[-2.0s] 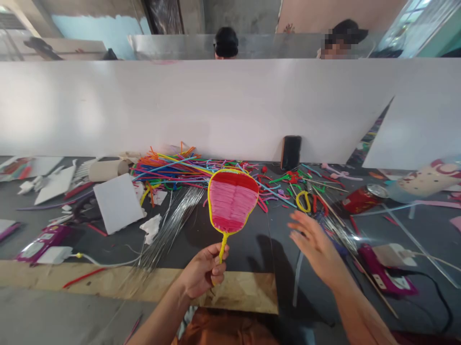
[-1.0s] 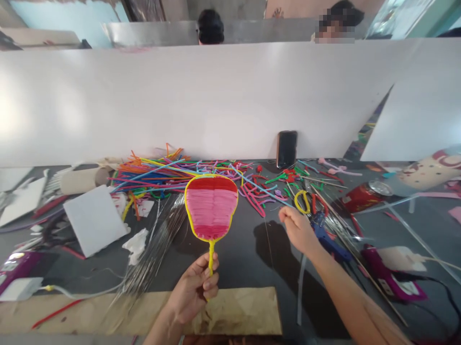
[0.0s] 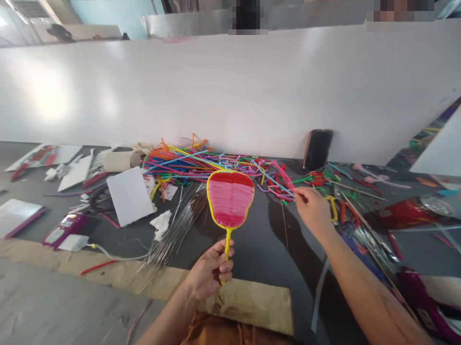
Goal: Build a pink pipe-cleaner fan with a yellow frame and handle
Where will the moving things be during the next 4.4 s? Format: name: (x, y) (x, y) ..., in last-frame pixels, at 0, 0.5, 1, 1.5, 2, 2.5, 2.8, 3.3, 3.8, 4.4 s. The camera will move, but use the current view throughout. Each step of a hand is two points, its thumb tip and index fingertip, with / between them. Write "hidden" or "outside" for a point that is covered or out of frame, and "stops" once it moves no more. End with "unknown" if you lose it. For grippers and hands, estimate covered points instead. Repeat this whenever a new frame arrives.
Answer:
pink pipe-cleaner fan with yellow frame: (230, 202) (236, 202) (239, 207) (248, 210) (251, 210) (243, 212) (246, 213) (249, 210) (251, 210) (243, 210)
left hand: (229, 256)/(230, 244) (231, 260)/(233, 250) (232, 250)/(234, 241) (239, 237)/(238, 237) (240, 234)/(238, 233) (236, 230)/(234, 232) (238, 233)/(236, 234) (251, 253)/(248, 238) (251, 251)/(246, 243) (238, 250)/(233, 244)
right hand: (295, 193)/(290, 190) (239, 228)/(238, 227) (237, 232)/(237, 231) (244, 236)/(242, 233) (247, 235)/(245, 232) (248, 243)/(245, 234) (246, 243)/(245, 234) (248, 244)/(246, 238) (253, 240)/(249, 241) (274, 241)/(267, 238)

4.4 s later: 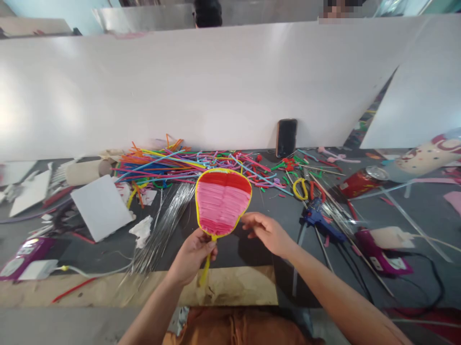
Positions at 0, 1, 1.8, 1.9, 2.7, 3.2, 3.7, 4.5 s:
pink pipe-cleaner fan with yellow frame: (222, 204) (246, 236) (241, 231) (240, 227) (225, 186) (234, 193) (251, 207) (215, 170)
light blue pipe cleaner: (268, 182) (251, 173) (290, 130) (277, 139) hidden hidden hidden (280, 206)
left hand: (220, 241)/(216, 237) (223, 253)/(226, 254) (207, 244)/(215, 229) (206, 240)/(212, 226) (218, 220)/(214, 218) (227, 227)/(223, 225) (236, 239)/(235, 237) (216, 231)/(215, 231)
right hand: (253, 227)/(246, 225) (263, 177)/(261, 181) (282, 157)/(280, 155) (282, 162)/(280, 160) (265, 182)/(260, 178) (260, 175)/(256, 177) (257, 173)/(255, 175) (302, 181)/(299, 179)

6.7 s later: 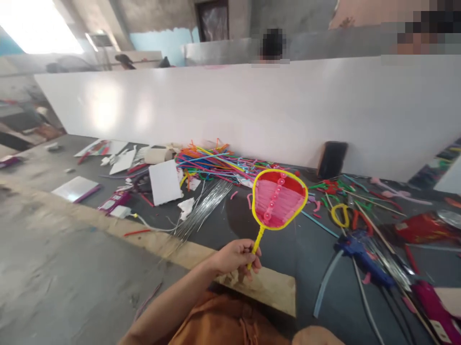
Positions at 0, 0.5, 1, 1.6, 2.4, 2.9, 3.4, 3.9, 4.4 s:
pink pipe-cleaner fan with yellow frame: (277, 201) (265, 203) (260, 201) (264, 189) (329, 189) (321, 186) (325, 189) (319, 188) (315, 189)
bundle of multicolored pipe cleaners: (207, 161) (207, 161) (207, 161) (207, 161) (207, 161) (207, 161) (209, 159) (208, 152) (209, 143)
left hand: (261, 256)/(258, 255) (253, 262)/(257, 255) (254, 258)/(255, 251) (264, 248)/(261, 249) (272, 232)/(273, 234) (271, 240)/(271, 243) (209, 171)/(217, 159) (211, 152)/(216, 149) (206, 145)/(209, 140)

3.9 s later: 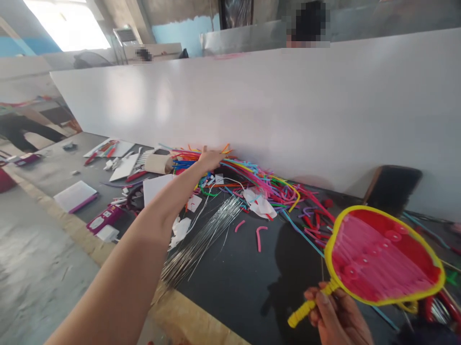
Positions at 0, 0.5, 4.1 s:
bundle of multicolored pipe cleaners: (215, 163) (216, 153) (211, 176)
left hand: (218, 164)/(225, 160) (213, 156)/(217, 149) (216, 141)/(217, 143)

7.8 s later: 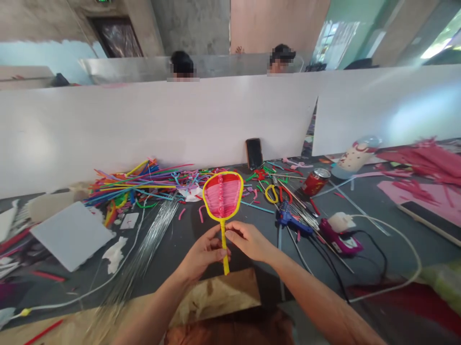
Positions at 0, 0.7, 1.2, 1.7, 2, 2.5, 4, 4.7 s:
pink pipe-cleaner fan with yellow frame: (223, 197) (199, 194) (200, 196) (201, 196) (199, 202) (205, 197) (227, 229) (233, 237)
left hand: (229, 252)/(227, 226) (213, 240)/(208, 218) (215, 241)/(211, 220) (215, 243)/(212, 220) (211, 243)/(211, 221) (215, 248)/(214, 221) (226, 255)/(229, 251) (218, 238)/(222, 254)
right hand: (225, 233)/(222, 235) (303, 255)/(299, 251) (280, 245)/(280, 236) (255, 249)/(254, 242) (214, 265)/(214, 264) (215, 264)/(217, 269) (241, 291)/(251, 308) (246, 236)/(242, 234)

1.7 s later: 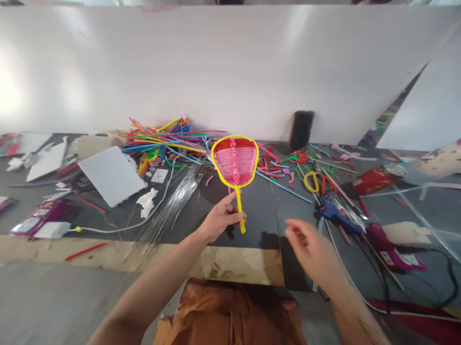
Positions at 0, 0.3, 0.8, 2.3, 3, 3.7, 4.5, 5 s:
pink pipe-cleaner fan with yellow frame: (236, 163) (233, 169) (239, 165) (263, 204) (275, 214) (266, 233) (258, 237) (263, 214)
left hand: (246, 215)/(240, 191) (242, 213)/(240, 192) (246, 219)/(243, 193) (256, 229)/(256, 225) (260, 211)/(257, 227) (262, 197)/(262, 203) (251, 213)/(244, 216) (237, 218)/(256, 217)
right hand: (288, 231)/(285, 224) (242, 235)/(239, 234) (240, 234)/(240, 239) (276, 269)/(279, 286) (292, 217)/(285, 213) (273, 206)/(267, 208) (274, 222)/(268, 221) (287, 225)/(275, 221)

